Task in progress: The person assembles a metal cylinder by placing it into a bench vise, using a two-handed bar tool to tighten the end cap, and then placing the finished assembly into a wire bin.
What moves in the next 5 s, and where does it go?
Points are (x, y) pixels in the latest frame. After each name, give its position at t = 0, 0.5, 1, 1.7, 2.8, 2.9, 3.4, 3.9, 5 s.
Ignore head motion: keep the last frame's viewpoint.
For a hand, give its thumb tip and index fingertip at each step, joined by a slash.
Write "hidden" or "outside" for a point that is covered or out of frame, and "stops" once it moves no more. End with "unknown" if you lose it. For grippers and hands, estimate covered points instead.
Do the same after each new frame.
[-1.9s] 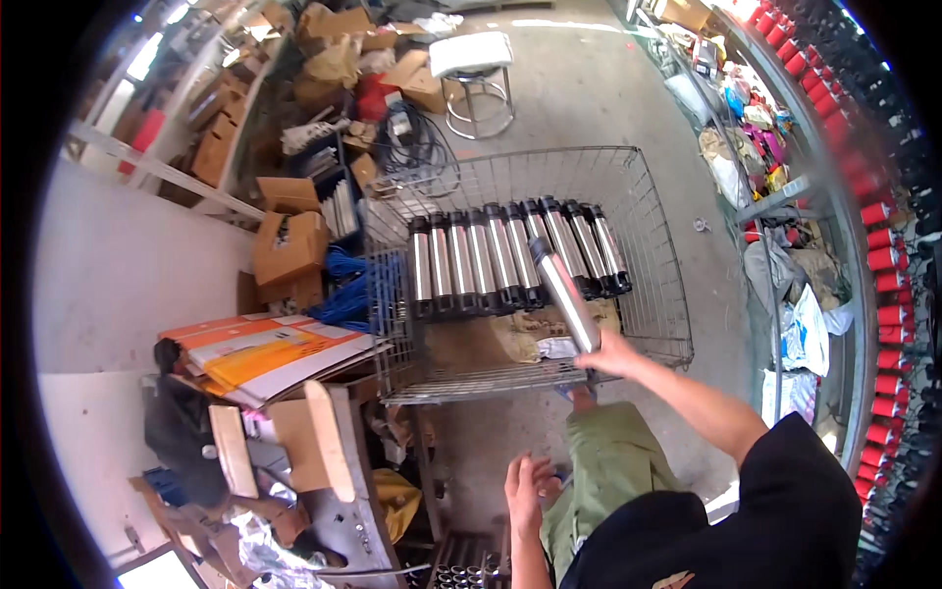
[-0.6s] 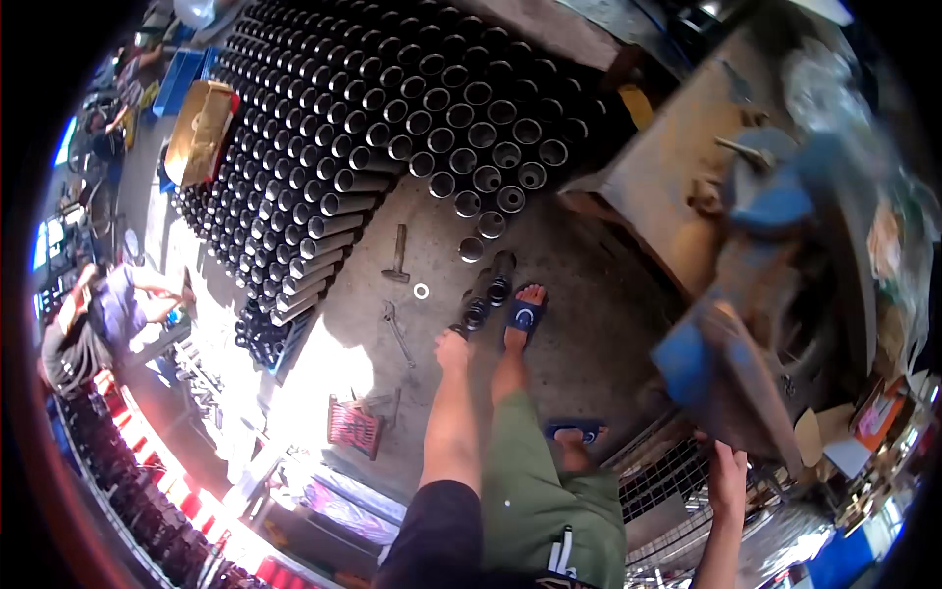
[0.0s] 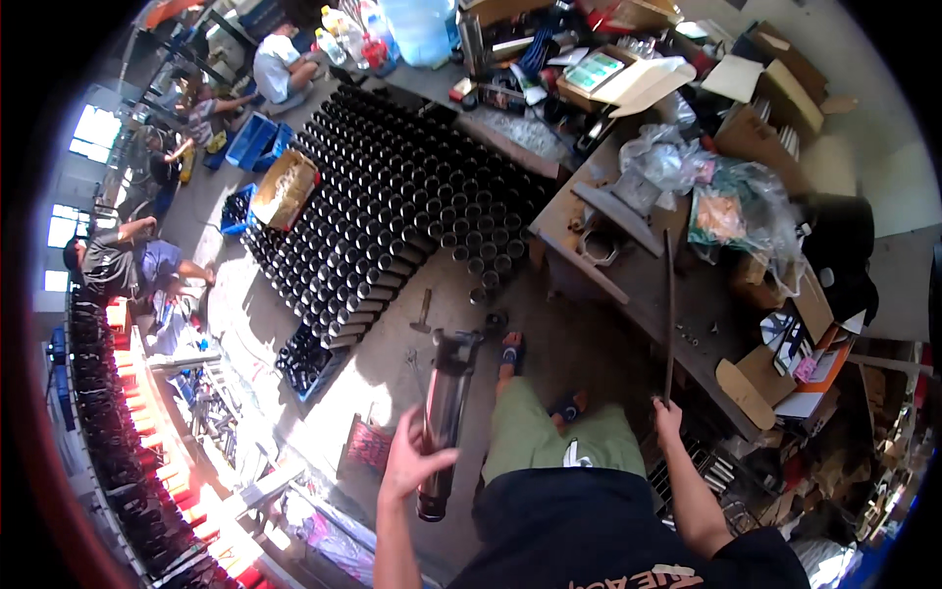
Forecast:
steel cylinder with black end caps: (443, 420) (607, 187) (621, 164) (627, 199) (618, 187) stops
long metal bar: (670, 321) (694, 361) (717, 365) (764, 278) (553, 212) (596, 187) (649, 140) (646, 162) (644, 112)
left hand: (452, 454)/(432, 427) (614, 151)/(604, 146) (656, 137)/(599, 127) (642, 217)/(666, 171) (430, 324)/(405, 328) (446, 307)/(427, 313) (475, 103)/(450, 122) (587, 15)/(575, 20) (520, 120)/(510, 135)
right hand: (655, 400)/(651, 405) (666, 427)/(664, 443) (664, 450)/(658, 467) (801, 375)/(805, 380) (637, 181)/(657, 162) (708, 113)/(721, 78) (751, 192)/(772, 192) (580, 357)/(589, 396) (719, 107)/(721, 102)

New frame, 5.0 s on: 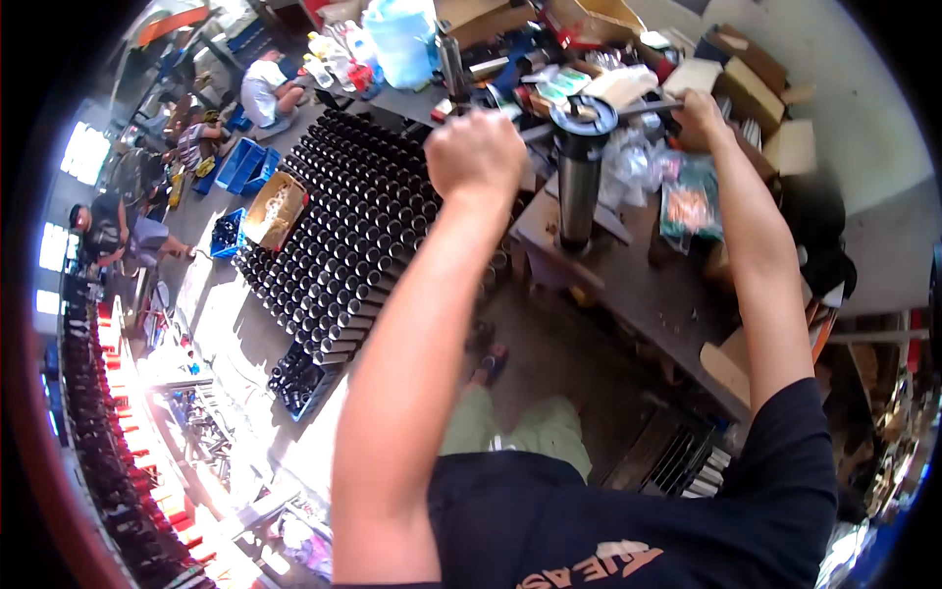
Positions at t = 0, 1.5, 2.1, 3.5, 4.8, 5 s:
steel cylinder with black end caps: (578, 184) (580, 178) (664, 193) (599, 221) (550, 188) (561, 194)
long metal bar: (596, 118) (673, 201) (639, 315) (616, 279) stops
left hand: (490, 130)/(482, 145) (579, 149)/(591, 159) (644, 226)/(672, 233) (546, 186)/(614, 217) (512, 168)/(578, 215) (529, 187)/(594, 239)
right hand: (670, 109)/(672, 104) (770, 320)/(774, 333) (607, 351)/(608, 360) (596, 412)/(593, 418) (593, 412)/(591, 418) (585, 408)/(584, 408)

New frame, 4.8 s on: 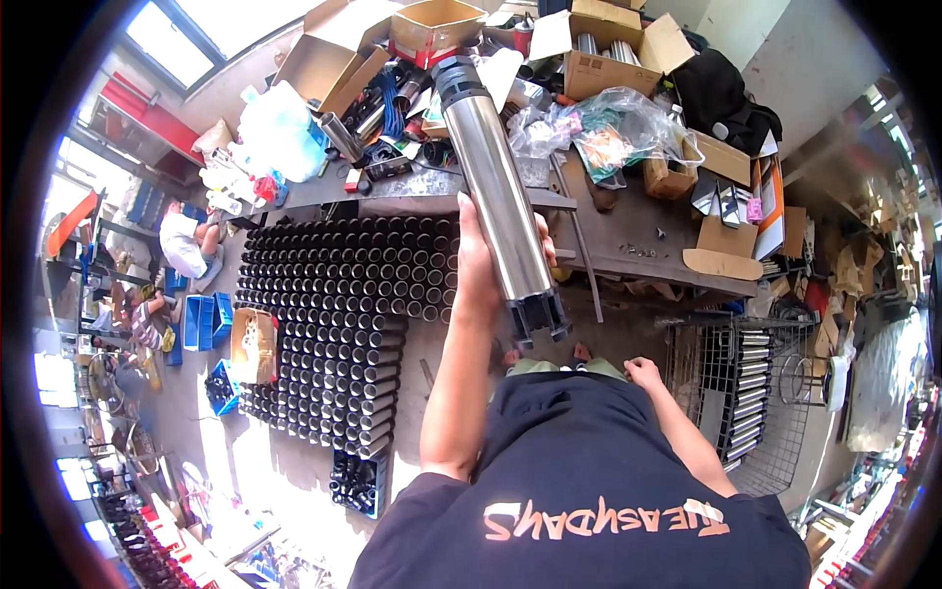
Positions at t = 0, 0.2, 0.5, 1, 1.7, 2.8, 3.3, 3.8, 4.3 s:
steel cylinder with black end caps: (499, 199) (509, 200) (637, 265) (746, 456) hidden hidden hidden hidden hidden
steel cylinder with black end caps: hidden hidden hidden hidden hidden (492, 451) (505, 186) (515, 169) (543, 192)
long metal bar: (578, 240) (578, 240) hidden hidden hidden (635, 280) (636, 288) (663, 305) (675, 296)
left hand: (458, 198)/(531, 208) (480, 206)/(553, 220) (639, 285)/(646, 285) (672, 383)/(665, 379) (514, 389)/(507, 395) (508, 420)/(481, 402) (488, 151)/(464, 140) (517, 111)/(468, 112) (557, 199)/(550, 157)
right hand: (624, 361)/(626, 366) (616, 360)/(616, 361) (613, 360)/(607, 336) (728, 459)/(720, 464) (727, 427)/(731, 432) (662, 340)/(666, 354) (677, 355)/(684, 368) (684, 346)/(691, 360) (689, 332)/(696, 346)

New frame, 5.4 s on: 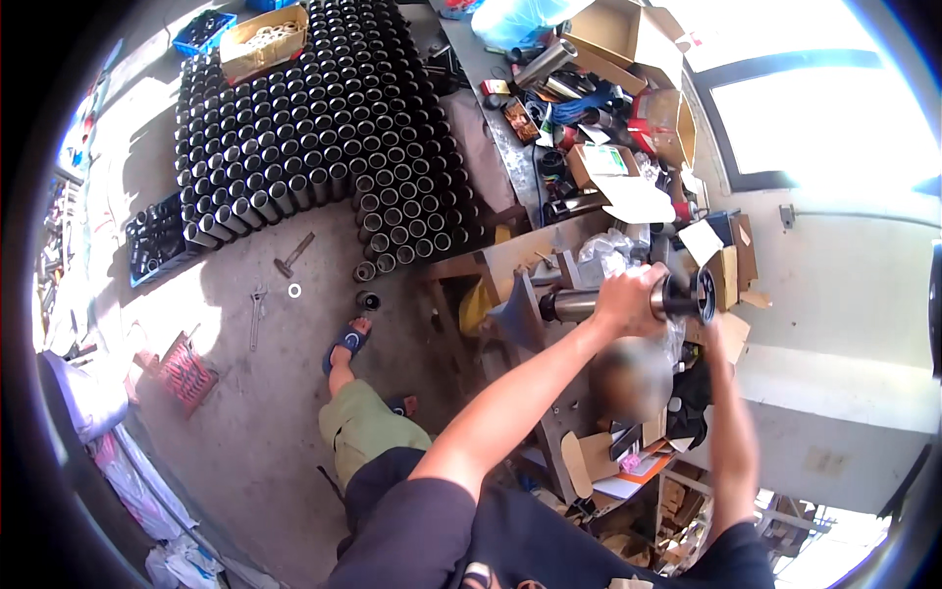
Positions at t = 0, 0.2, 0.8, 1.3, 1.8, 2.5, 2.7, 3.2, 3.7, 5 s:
steel cylinder with black end caps: (618, 303) (605, 281) (610, 271) (610, 271) (610, 271) (610, 271) (610, 271) (610, 271) (578, 260) (647, 388)
long metal bar: (653, 305) (669, 277) (598, 244) (654, 225) (653, 245) (644, 323) (645, 320) (631, 343) (638, 419) (501, 393)
left hand: (657, 313)/(659, 278) (643, 292)/(643, 256) (419, 235)/(404, 203) (543, 194)/(519, 186) (594, 171)/(605, 168) (624, 197)/(636, 192) (631, 193)/(636, 191) (587, 276)/(610, 277) (547, 254)/(571, 228) (608, 382)/(589, 372)
right hand: (691, 300)/(691, 293) (617, 431)/(645, 409) (441, 203)/(435, 212) (705, 260)/(709, 254) (674, 301)/(677, 299) (652, 408)/(648, 416) (650, 410)/(645, 420) (609, 428)/(607, 434) (627, 484)/(629, 490) (463, 455)/(460, 460)

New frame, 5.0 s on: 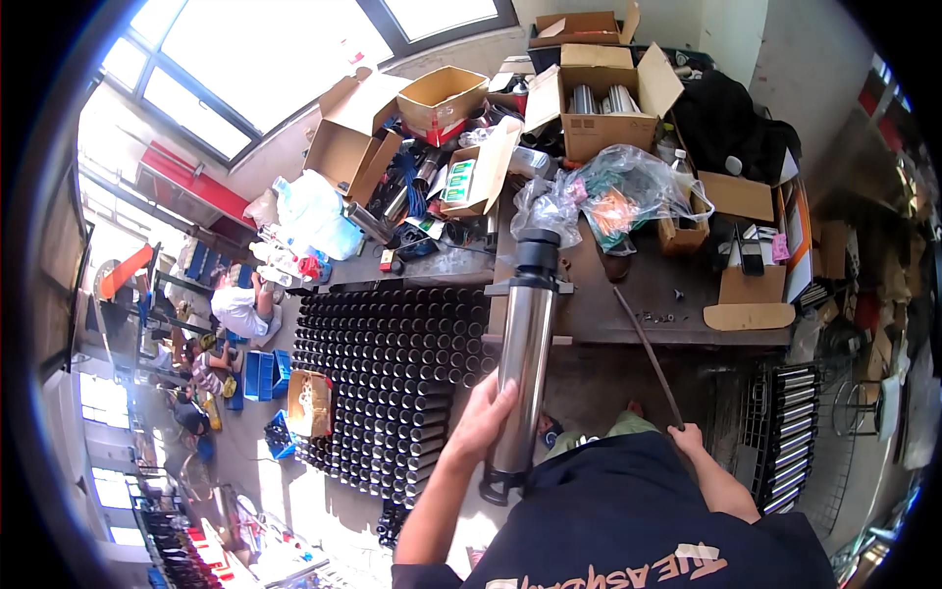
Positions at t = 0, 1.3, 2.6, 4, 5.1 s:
steel cylinder with black end caps: (523, 365) (542, 369) (540, 366) (497, 287) (507, 338)
long metal bar: (649, 355) (646, 359) (644, 361) (582, 225) (619, 288)
left hand: (514, 382)/(530, 371) (509, 329)/(555, 343) (514, 337)/(561, 342) (482, 266)/(502, 268) (494, 343)/(532, 301)
right hand: (668, 426)/(675, 429) (665, 424)/(671, 425) (673, 416)/(679, 429) (703, 188)/(711, 198) (671, 326)/(681, 344)

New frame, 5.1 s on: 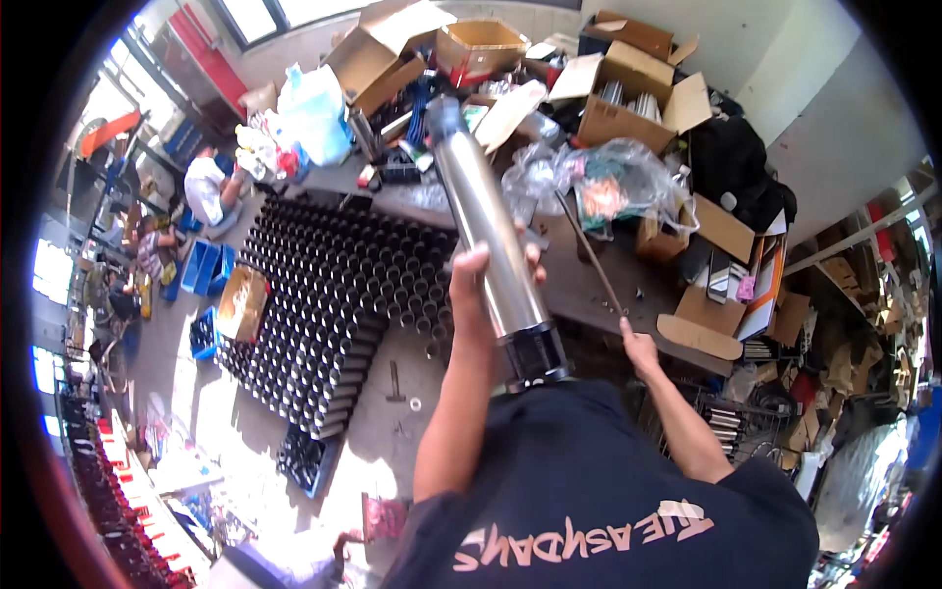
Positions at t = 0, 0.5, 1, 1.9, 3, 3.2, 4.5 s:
steel cylinder with black end caps: (493, 243) (468, 236) (437, 274) (422, 269) (400, 275) (407, 266) (439, 258)
long metal bar: (593, 258) (565, 282) (561, 291) stops
left hand: (474, 249)/(520, 227) (431, 222)/(484, 215) (398, 265)/(455, 245) (379, 272)/(438, 243) (379, 266)/(433, 233) (372, 267)/(439, 262) (415, 265)/(461, 266)
right hand: (625, 319)/(628, 341) (572, 336)/(575, 331) (602, 374)/(603, 379) (597, 389)/(601, 394) (598, 398)/(604, 399) (598, 404)/(605, 405) (577, 381)/(583, 383)

